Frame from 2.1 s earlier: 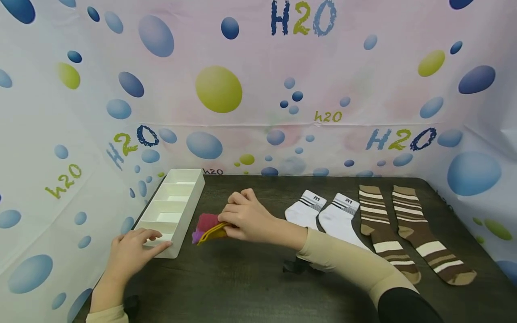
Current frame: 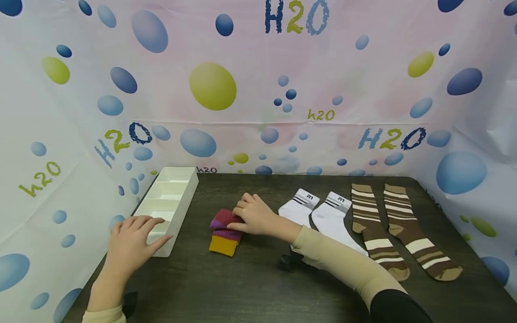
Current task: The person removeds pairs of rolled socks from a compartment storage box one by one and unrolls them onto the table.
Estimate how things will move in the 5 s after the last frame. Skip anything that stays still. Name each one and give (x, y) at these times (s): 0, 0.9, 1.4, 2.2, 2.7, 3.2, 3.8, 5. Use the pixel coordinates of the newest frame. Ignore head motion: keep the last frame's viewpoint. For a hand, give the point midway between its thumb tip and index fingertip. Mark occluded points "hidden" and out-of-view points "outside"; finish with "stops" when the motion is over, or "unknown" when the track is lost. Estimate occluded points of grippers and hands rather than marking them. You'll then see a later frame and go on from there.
maroon sock with yellow cuff: (225, 231) (226, 227) (229, 224) (232, 224) (231, 223) (233, 220) stops
left hand: (167, 231) (225, 248) (229, 252) (229, 259) (227, 263) stops
right hand: (230, 223) (226, 216) (226, 211) (230, 201) (232, 196) (243, 187) (248, 180) (253, 177)

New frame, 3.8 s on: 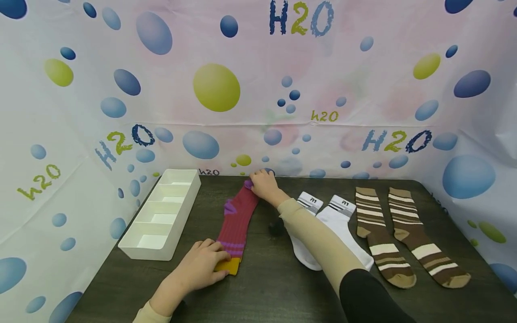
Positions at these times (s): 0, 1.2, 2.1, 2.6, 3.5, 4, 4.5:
left hand: (228, 267) (227, 267) (225, 268) (216, 256) (216, 216) (222, 207) (230, 203)
right hand: (251, 183) (255, 179) (253, 196) (259, 200) (261, 228) (263, 253) (261, 271)

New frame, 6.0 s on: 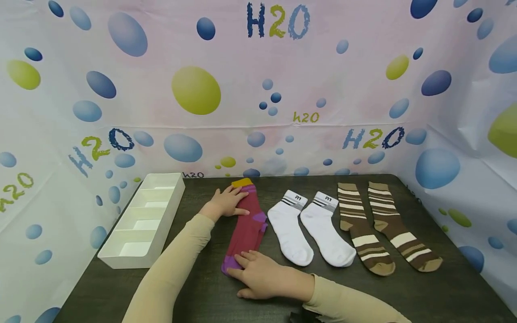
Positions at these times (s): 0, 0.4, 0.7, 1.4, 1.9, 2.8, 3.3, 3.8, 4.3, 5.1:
maroon sock with yellow cuff: (246, 225) (249, 225) (249, 224) (249, 223) (249, 221) (250, 220) (250, 218) (246, 213) (228, 212) (215, 224)
right hand: (232, 287) (231, 286) (233, 270) (235, 265) (238, 262) (239, 263) (237, 258) (235, 257) (221, 259) (200, 274)

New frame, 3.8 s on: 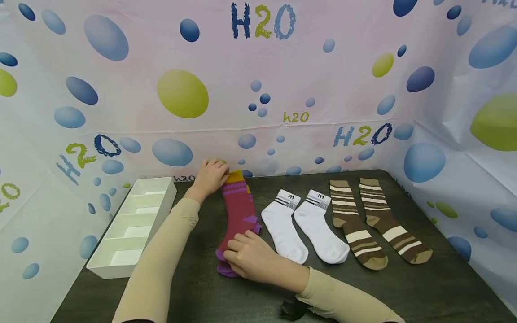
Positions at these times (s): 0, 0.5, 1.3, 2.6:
maroon sock with yellow cuff: (239, 214) (221, 215) (208, 227) (209, 234)
left hand: (226, 174) (210, 174) (201, 185) (204, 199)
right hand: (229, 261) (214, 263) (194, 279) (198, 300)

